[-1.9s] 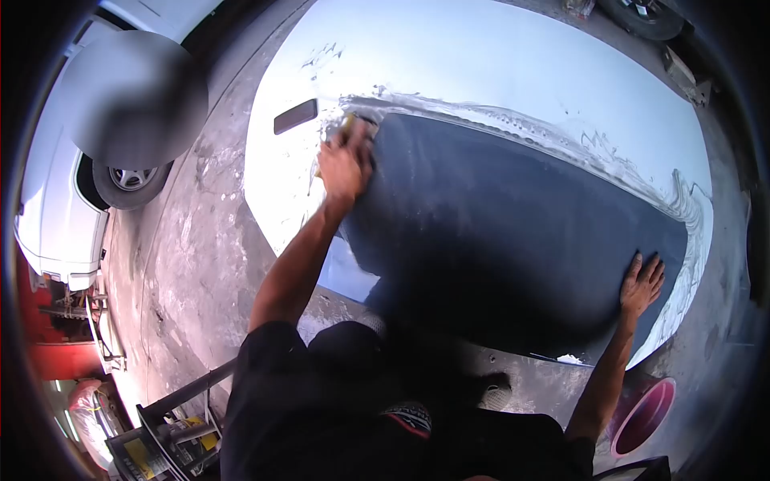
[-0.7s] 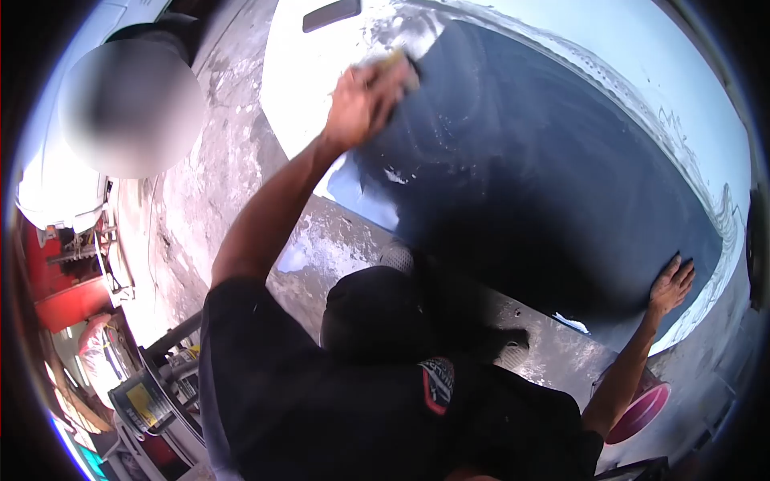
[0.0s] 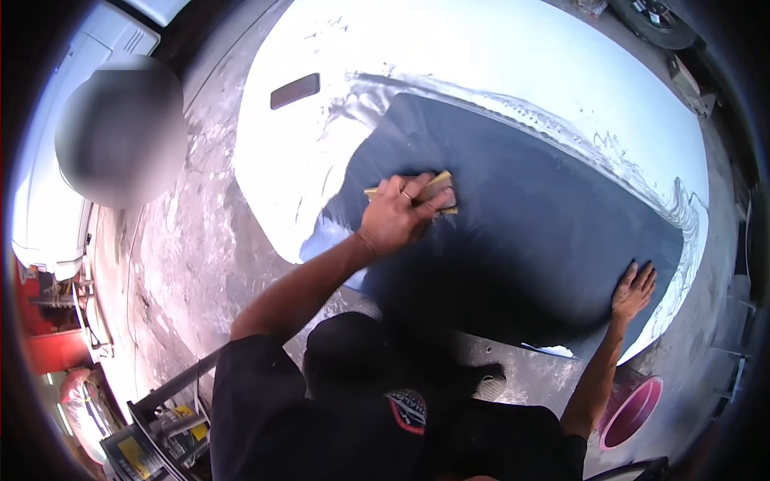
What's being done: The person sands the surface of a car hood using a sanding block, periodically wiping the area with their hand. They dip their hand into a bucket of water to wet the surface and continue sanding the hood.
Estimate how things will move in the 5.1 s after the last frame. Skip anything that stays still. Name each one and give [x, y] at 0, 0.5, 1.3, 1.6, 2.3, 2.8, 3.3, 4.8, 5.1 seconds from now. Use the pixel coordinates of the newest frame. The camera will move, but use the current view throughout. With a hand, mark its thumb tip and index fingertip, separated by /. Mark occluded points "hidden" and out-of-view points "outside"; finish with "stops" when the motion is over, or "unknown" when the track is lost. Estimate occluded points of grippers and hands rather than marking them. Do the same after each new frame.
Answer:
yellow sanding block with sandpaper: [423, 194] [397, 89] [378, 82] [399, 98] [404, 141] [363, 160] [512, 184] [539, 187] [539, 187]
left hand: [421, 195]/[439, 175] [419, 106]/[418, 87] [403, 101]/[401, 80] [409, 117]/[415, 96] [404, 146]/[416, 124] [365, 172]/[375, 147] [525, 198]/[542, 182] [397, 192]/[384, 150] [398, 118]/[375, 87]

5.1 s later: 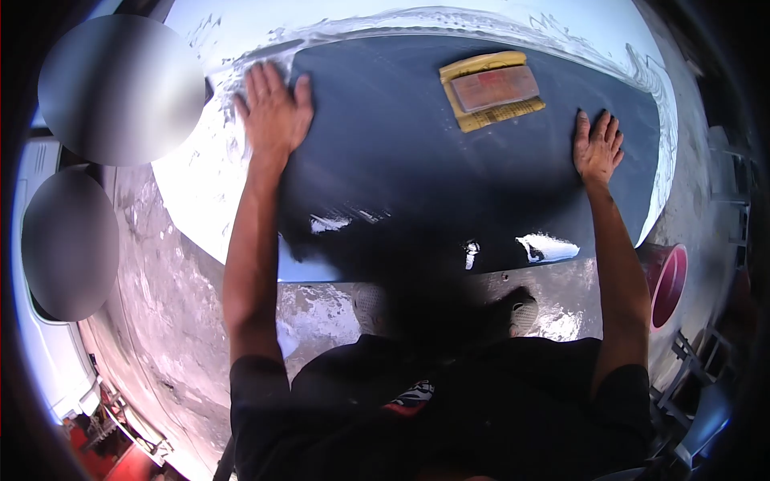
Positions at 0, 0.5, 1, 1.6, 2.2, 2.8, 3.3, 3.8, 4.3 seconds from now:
left hand: [306, 80]/[268, 61] [382, 138]/[344, 97] [248, 221]/[212, 212] [291, 275]/[267, 251] [303, 292]/[241, 288] [246, 276]/[238, 274] [291, 283]/[243, 282] [307, 244]/[255, 232] [342, 48]/[288, 35]

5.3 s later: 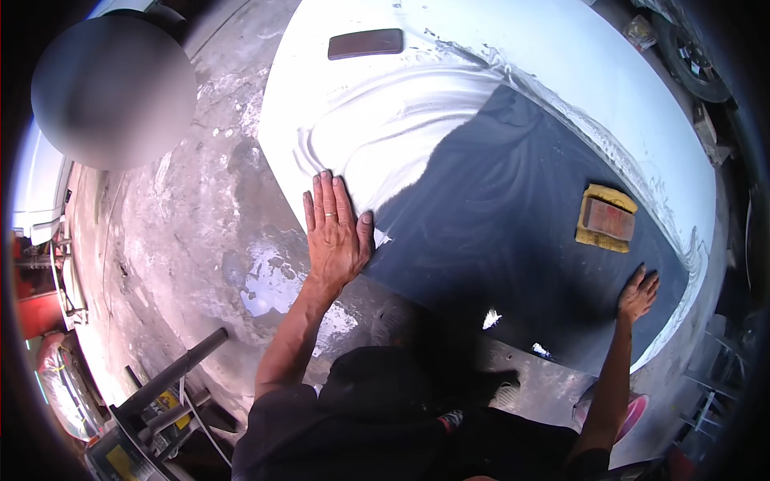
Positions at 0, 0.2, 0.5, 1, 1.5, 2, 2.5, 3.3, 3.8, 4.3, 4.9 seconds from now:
pink plastic bucket: [623, 415] [623, 415] [623, 415] [623, 415] [623, 415] [612, 420] [574, 435] stops
left hand: [366, 215]/[335, 179] [392, 214]/[361, 171] [530, 250]/[525, 193] [501, 279]/[514, 234] [561, 320]/[597, 300] [618, 335]/[640, 315] [632, 317]/[645, 300] [647, 321]/[660, 300] [650, 276]/[663, 248] [660, 300]/[678, 264] [651, 337]/[675, 307]

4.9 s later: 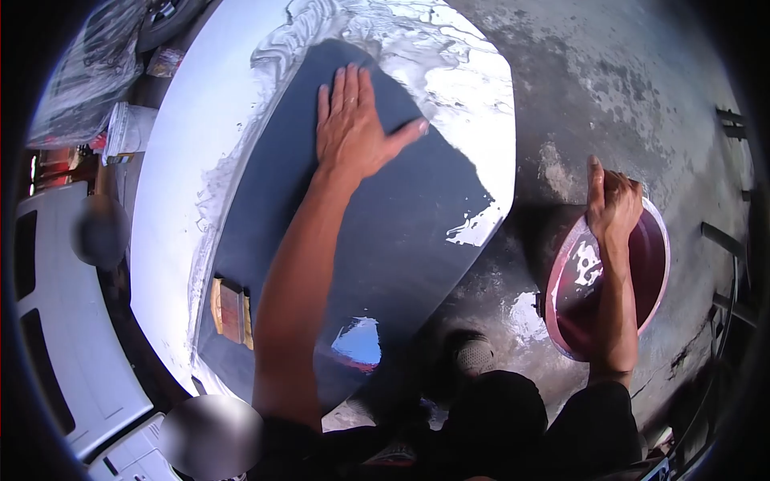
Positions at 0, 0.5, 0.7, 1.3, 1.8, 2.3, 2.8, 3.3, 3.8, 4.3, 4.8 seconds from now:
left hand: [420, 130]/[358, 72] [384, 328]/[338, 288] [386, 359]/[348, 329] [451, 289]/[413, 238] [520, 160]/[514, 115] [367, 153]/[318, 124] [449, 276]/[419, 234] [333, 342]/[287, 331] [366, 127]/[313, 104] [382, 209]/[332, 172] [391, 342]/[359, 318]

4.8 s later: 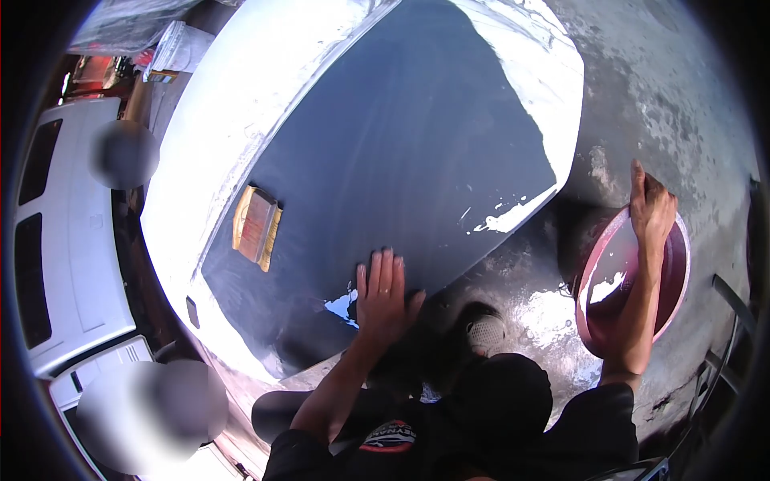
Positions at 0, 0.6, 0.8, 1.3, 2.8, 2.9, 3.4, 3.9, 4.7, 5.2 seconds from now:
yellow sanding block with sandpaper: [256, 226] [260, 215] [256, 212] [389, 200] [284, 149] [286, 98] [244, 157] [199, 229] [223, 262] [238, 194]
left hand: [418, 292]/[394, 258] [288, 237]/[236, 212] [271, 233]/[232, 216] [398, 236]/[351, 203] [230, 278]/[211, 262] [222, 280]/[201, 270] [230, 257]/[213, 240] [209, 285]/[196, 275] [207, 282]/[191, 277] [230, 233]/[218, 219]
right hand: [636, 162]/[645, 188] [638, 160]/[644, 187] [638, 160]/[642, 182] [419, 224]/[431, 192] [296, 160]/[286, 145] [294, 118]/[290, 100] [253, 162]/[238, 146] [215, 239]/[198, 236] [231, 260]/[216, 262] [249, 203]/[233, 185]

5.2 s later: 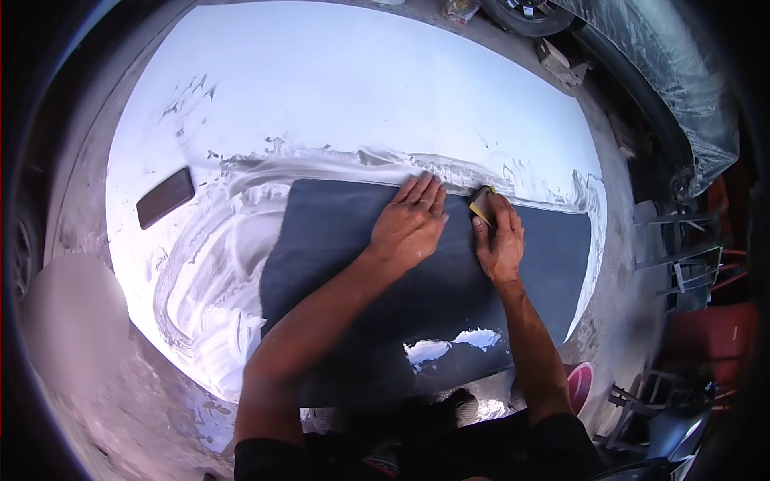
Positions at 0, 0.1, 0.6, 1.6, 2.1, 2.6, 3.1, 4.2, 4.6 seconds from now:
yellow sanding block with sandpaper: [486, 207] [486, 206] [485, 199] [372, 179] [334, 174] [502, 194] [433, 185] [411, 185] [420, 186]
left hand: [443, 218]/[438, 188] [426, 224]/[423, 194] [265, 217]/[247, 180] unknown
right hand: [478, 221]/[490, 196] [478, 220]/[490, 196] [477, 220]/[473, 190] [388, 206]/[368, 178] [324, 197]/[309, 177] [493, 218]/[485, 195] [441, 211]/[422, 185] [420, 211]/[398, 182] [438, 211]/[416, 185]

